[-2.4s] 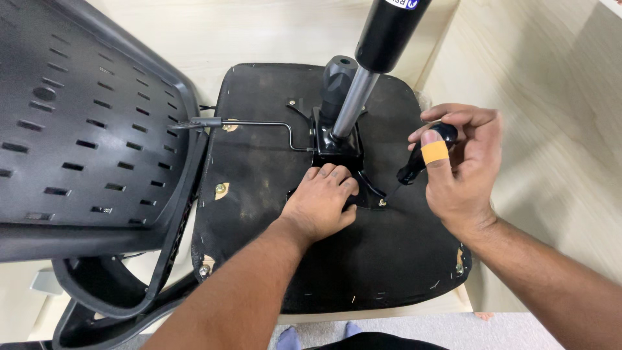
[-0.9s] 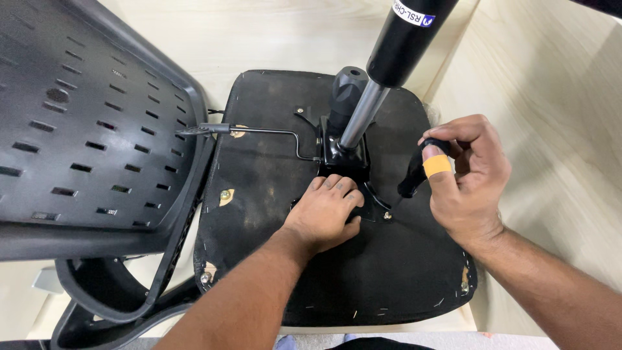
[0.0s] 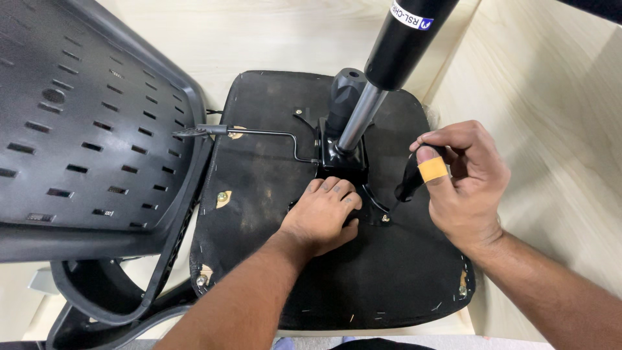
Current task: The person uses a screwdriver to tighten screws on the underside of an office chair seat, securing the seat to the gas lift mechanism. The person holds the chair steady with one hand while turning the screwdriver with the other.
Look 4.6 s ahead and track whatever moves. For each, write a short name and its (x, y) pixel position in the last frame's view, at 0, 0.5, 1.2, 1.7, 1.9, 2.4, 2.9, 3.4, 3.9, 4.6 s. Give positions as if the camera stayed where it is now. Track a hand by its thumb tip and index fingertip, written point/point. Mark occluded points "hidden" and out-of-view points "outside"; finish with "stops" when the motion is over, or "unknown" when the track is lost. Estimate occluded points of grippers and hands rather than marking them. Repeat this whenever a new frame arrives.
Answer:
black-handled screwdriver: (411, 179) (408, 180) (408, 180) (424, 176) (426, 175) (427, 177) (427, 178) (427, 176) stops
right hand: (422, 149)/(428, 148) (433, 151)/(415, 143) (418, 146)/(411, 145) (459, 141)/(457, 132) (469, 138)/(462, 130) (477, 137)/(453, 134) (471, 137)/(456, 140) (472, 134)/(452, 138) (480, 133)/(441, 140) (478, 123)/(449, 127)

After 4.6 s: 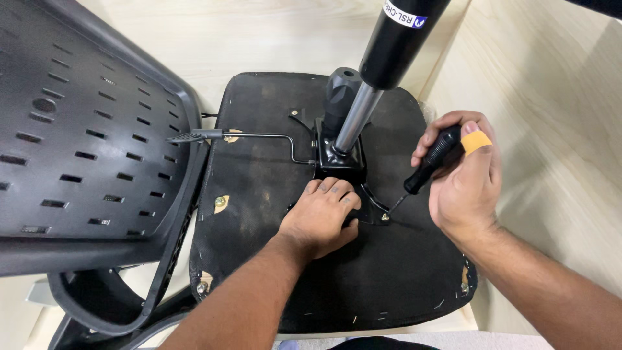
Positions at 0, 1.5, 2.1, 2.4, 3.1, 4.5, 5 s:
right hand: (473, 121)/(444, 126) (442, 139)/(427, 139) (448, 142)/(441, 131) (416, 149)/(442, 140) (423, 148)/(434, 132) (444, 150)/(451, 129) (419, 154)/(441, 133)

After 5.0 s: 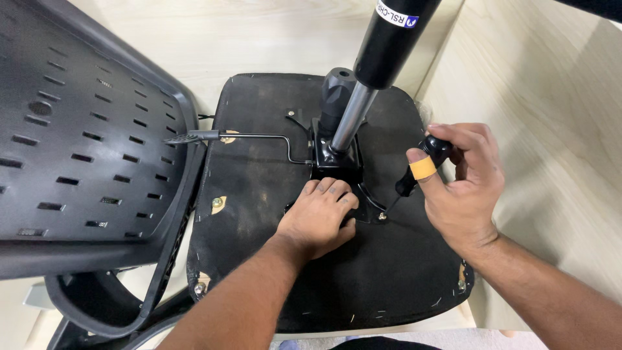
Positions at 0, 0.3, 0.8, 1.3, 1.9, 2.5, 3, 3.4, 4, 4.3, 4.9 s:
left hand: (351, 223)/(351, 206) (363, 242)/(380, 216) (366, 245)/(385, 224) (369, 249)/(387, 224) stops
right hand: (412, 153)/(433, 132) (412, 152)/(431, 134) (413, 150)/(432, 133) (420, 151)/(426, 128) (414, 151)/(424, 130) (426, 156)/(437, 134) (434, 151)/(440, 135) (424, 150)/(431, 127) (417, 160)/(436, 138) stops

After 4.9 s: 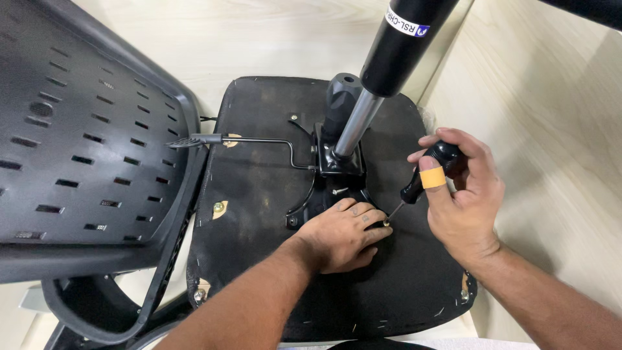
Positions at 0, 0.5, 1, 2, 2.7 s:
right hand: (425, 161)/(440, 133) (420, 167)/(446, 142) (427, 169)/(436, 139) (413, 169)/(434, 140) (417, 169)/(439, 141)

